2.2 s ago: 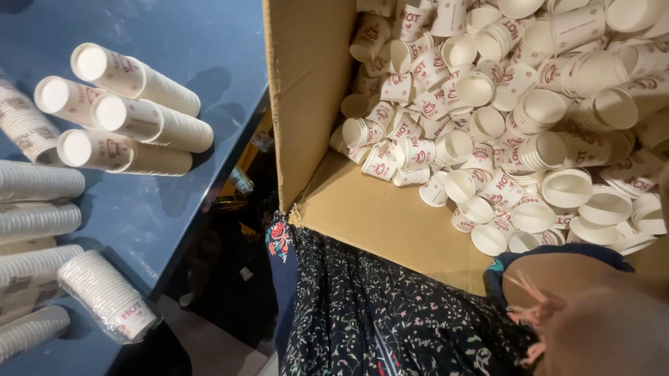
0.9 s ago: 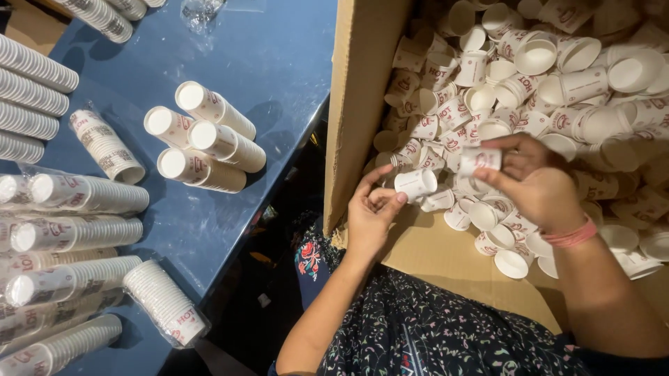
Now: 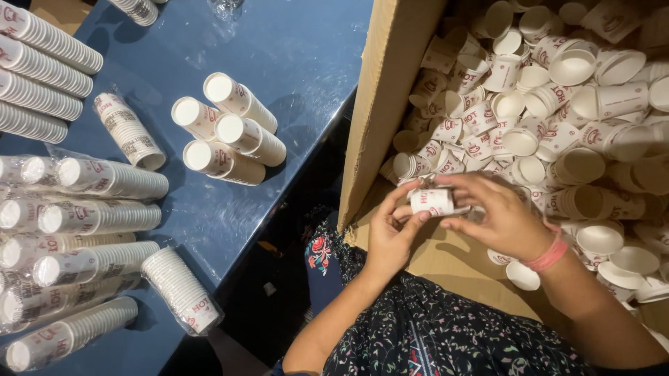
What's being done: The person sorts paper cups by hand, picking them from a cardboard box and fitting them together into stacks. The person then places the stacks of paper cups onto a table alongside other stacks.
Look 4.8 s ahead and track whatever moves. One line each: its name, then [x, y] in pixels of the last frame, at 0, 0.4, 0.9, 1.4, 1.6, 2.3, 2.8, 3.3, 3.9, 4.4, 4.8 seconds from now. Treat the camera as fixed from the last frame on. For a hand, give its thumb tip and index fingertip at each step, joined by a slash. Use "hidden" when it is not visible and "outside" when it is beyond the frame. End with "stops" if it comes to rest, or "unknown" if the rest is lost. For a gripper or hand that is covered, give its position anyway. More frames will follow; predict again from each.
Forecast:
growing stack of small paper cups: [426, 198] [421, 203] [415, 202] [411, 208] [408, 214] [419, 214] [430, 218] [459, 219] [448, 221] [460, 228] [442, 220]
short stack of larger paper cups: hidden [485, 196] [471, 195] [528, 141] [528, 141] hidden hidden hidden hidden hidden hidden
small white paper cup with red print: hidden hidden hidden [455, 178] [451, 182] [433, 221] hidden hidden hidden hidden hidden
few nested small paper cups: hidden hidden hidden hidden hidden hidden [491, 197] [504, 218] [485, 222] [497, 224] [481, 221]
left hand: [427, 217]/[416, 183] [408, 207]/[404, 185] [410, 213]/[423, 205] [404, 214]/[414, 206] [403, 215]/[412, 205] [420, 237]/[411, 204] [421, 224]/[416, 201] [457, 234]/[464, 225] [466, 236]/[464, 226] [462, 239]/[439, 219] [443, 232]/[425, 213]
right hand: [448, 220]/[443, 179] [486, 212]/[475, 180] [479, 214]/[482, 181] [463, 185]/[461, 163] [449, 192]/[450, 161] [436, 237]/[428, 206] [483, 218]/[485, 182] [504, 229]/[511, 204] [486, 232]/[493, 208] [492, 234]/[499, 208] [481, 234]/[483, 207]

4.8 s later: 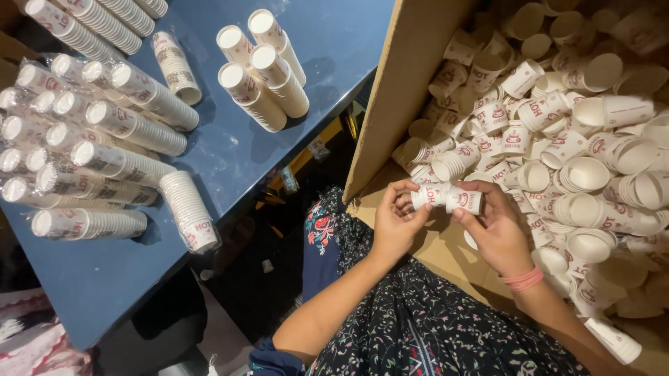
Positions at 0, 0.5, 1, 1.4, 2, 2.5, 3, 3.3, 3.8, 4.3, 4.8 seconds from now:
growing stack of small paper cups: [430, 195] [445, 207] [450, 209] [439, 190] [444, 203] [442, 210] [442, 204] [437, 202] [428, 192] [433, 200] [434, 201]
few nested small paper cups: hidden [512, 170] [508, 185] [459, 200] [453, 212] [466, 207] hidden hidden hidden hidden hidden
small white paper cup with red print: hidden hidden hidden hidden [496, 169] [496, 169] [496, 169] [492, 170] [442, 204] [441, 204] hidden
left hand: [428, 206]/[415, 187] [440, 216]/[431, 188] [443, 211]/[449, 207] [455, 216]/[452, 191] [451, 225]/[448, 203] [441, 222]/[440, 202] [438, 217]/[430, 197] [432, 211]/[437, 204] [444, 216]/[438, 193] [443, 215]/[438, 196] [432, 210]/[431, 194]
right hand: [462, 211]/[468, 187] [450, 214]/[451, 186] [514, 200]/[522, 176] [479, 219]/[485, 192] [455, 231]/[450, 197] [465, 217]/[452, 199] [467, 218]/[462, 193] [489, 186]/[510, 153] [464, 215]/[459, 190] [466, 215]/[472, 179] [476, 199]/[496, 178]

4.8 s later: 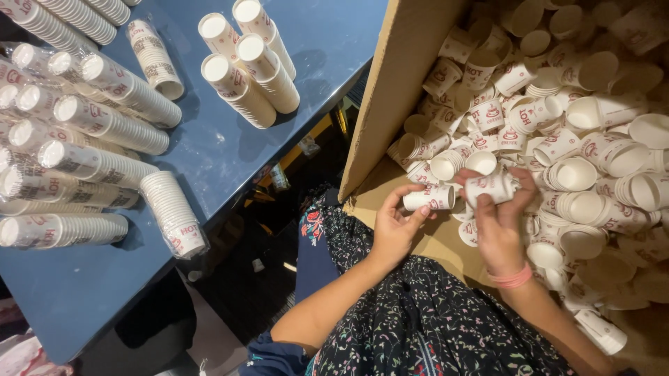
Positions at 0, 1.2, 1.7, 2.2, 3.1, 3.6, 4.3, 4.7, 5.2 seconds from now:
growing stack of small paper cups: [430, 198] [415, 203] [425, 205] [416, 199] [421, 199] [430, 200] [414, 198] [403, 189] [407, 189]
small white paper cup with red print: [489, 188] [463, 200] hidden hidden hidden hidden hidden hidden hidden
small white paper cup with red print: hidden hidden [497, 190] [454, 196] [480, 194] [471, 188] hidden hidden hidden
short stack of small paper cups: [448, 163] [448, 163] [448, 163] [448, 163] [448, 163] [448, 163] [448, 163] [453, 169] [448, 205]
left hand: [428, 207]/[426, 191] [416, 210]/[407, 188] [423, 209]/[416, 184] [430, 208]/[435, 194] [432, 217]/[430, 194] [422, 209]/[409, 180] [416, 202]/[406, 189] [406, 196]/[413, 190] [423, 209]/[422, 204]
right hand: [472, 196]/[491, 174] [456, 209]/[470, 175] [489, 201]/[491, 169] [476, 207]/[473, 182] [455, 212]/[467, 183] [470, 197]/[482, 188] [469, 195]/[472, 179] [453, 184]/[455, 154] [434, 218]/[437, 183]

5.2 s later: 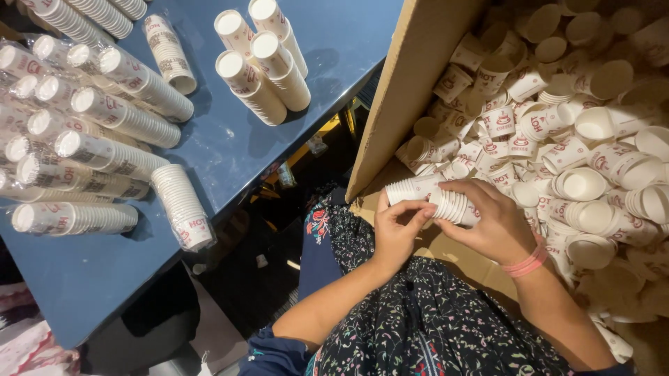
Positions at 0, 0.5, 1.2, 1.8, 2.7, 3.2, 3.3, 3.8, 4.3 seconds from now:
growing stack of small paper cups: [414, 190] [415, 188] [411, 189] [426, 203] [405, 193] [420, 196] [419, 197] [429, 206] [420, 201]
short stack of small paper cups: [456, 207] [455, 207] [440, 205] hidden hidden hidden hidden hidden hidden
left hand: [429, 211]/[429, 205] [432, 212]/[428, 209] [420, 203]/[419, 203] [425, 211]/[418, 190] [407, 200]/[393, 189] [420, 212]/[431, 207] [421, 213]/[433, 206] [435, 223]/[424, 221] [423, 212]/[406, 220]
right hand: [441, 220]/[446, 185] [441, 215]/[445, 184] [437, 223]/[446, 179] [437, 213]/[433, 184] [451, 209]/[460, 197] [445, 224]/[454, 189] [448, 222]/[453, 187] [442, 226]/[443, 193] [478, 212]/[481, 181]

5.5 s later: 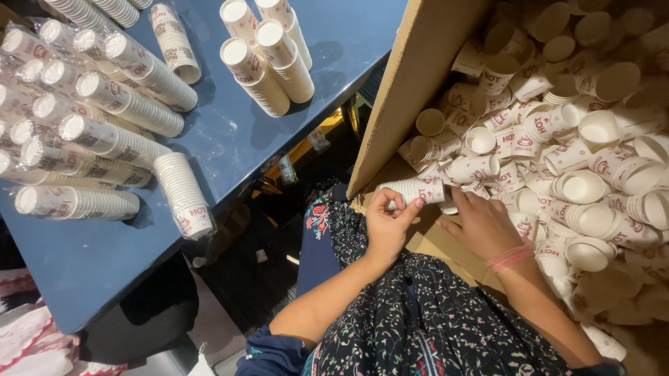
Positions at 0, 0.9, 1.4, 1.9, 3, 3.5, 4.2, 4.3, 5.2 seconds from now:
growing stack of small paper cups: [412, 192] [421, 197] [415, 196] [414, 188] [426, 200] [431, 198] [427, 200] [427, 204] [419, 192]
small white paper cup with red print: [452, 201] [464, 196] hidden hidden hidden hidden hidden hidden hidden
few nested small paper cups: hidden hidden [478, 195] [483, 197] [455, 204] hidden hidden hidden hidden
left hand: [419, 200]/[402, 209] [427, 207]/[410, 210] [421, 206]/[402, 203] [420, 204]/[412, 202] [431, 214]/[423, 211] [423, 207]/[415, 205] [426, 210]/[413, 202] [425, 209]/[411, 200] [416, 200]/[404, 192]
right hand: [442, 222]/[452, 187] [466, 200]/[465, 183] [486, 211]/[484, 181] [468, 220]/[470, 192] [449, 222]/[447, 194] [471, 202]/[470, 179] [480, 172]/[480, 147] [475, 167]/[481, 155] [467, 205]/[462, 173]

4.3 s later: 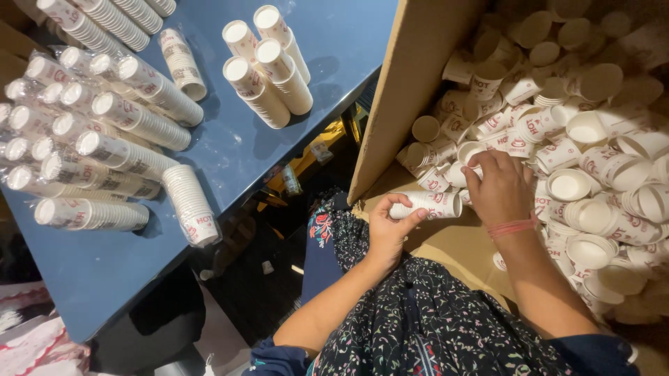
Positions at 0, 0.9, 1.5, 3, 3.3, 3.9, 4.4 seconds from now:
growing stack of small paper cups: [425, 206] [418, 195] [414, 196] [400, 193] [410, 197] [425, 208] [430, 207]
few nested small paper cups: hidden [464, 171] [483, 182] [467, 195] [462, 193] hidden hidden
left hand: [424, 211]/[410, 202] [415, 202]/[403, 195] [417, 205]/[405, 199] [409, 206]/[404, 196] [420, 213]/[412, 201] [427, 214]/[411, 215] [427, 215]/[416, 210]
right hand: [471, 169]/[477, 157] [465, 206]/[459, 175] [485, 195]/[484, 165] [473, 194]/[476, 183] [462, 195]/[472, 183] [448, 208]/[457, 194] [462, 205]/[467, 191]

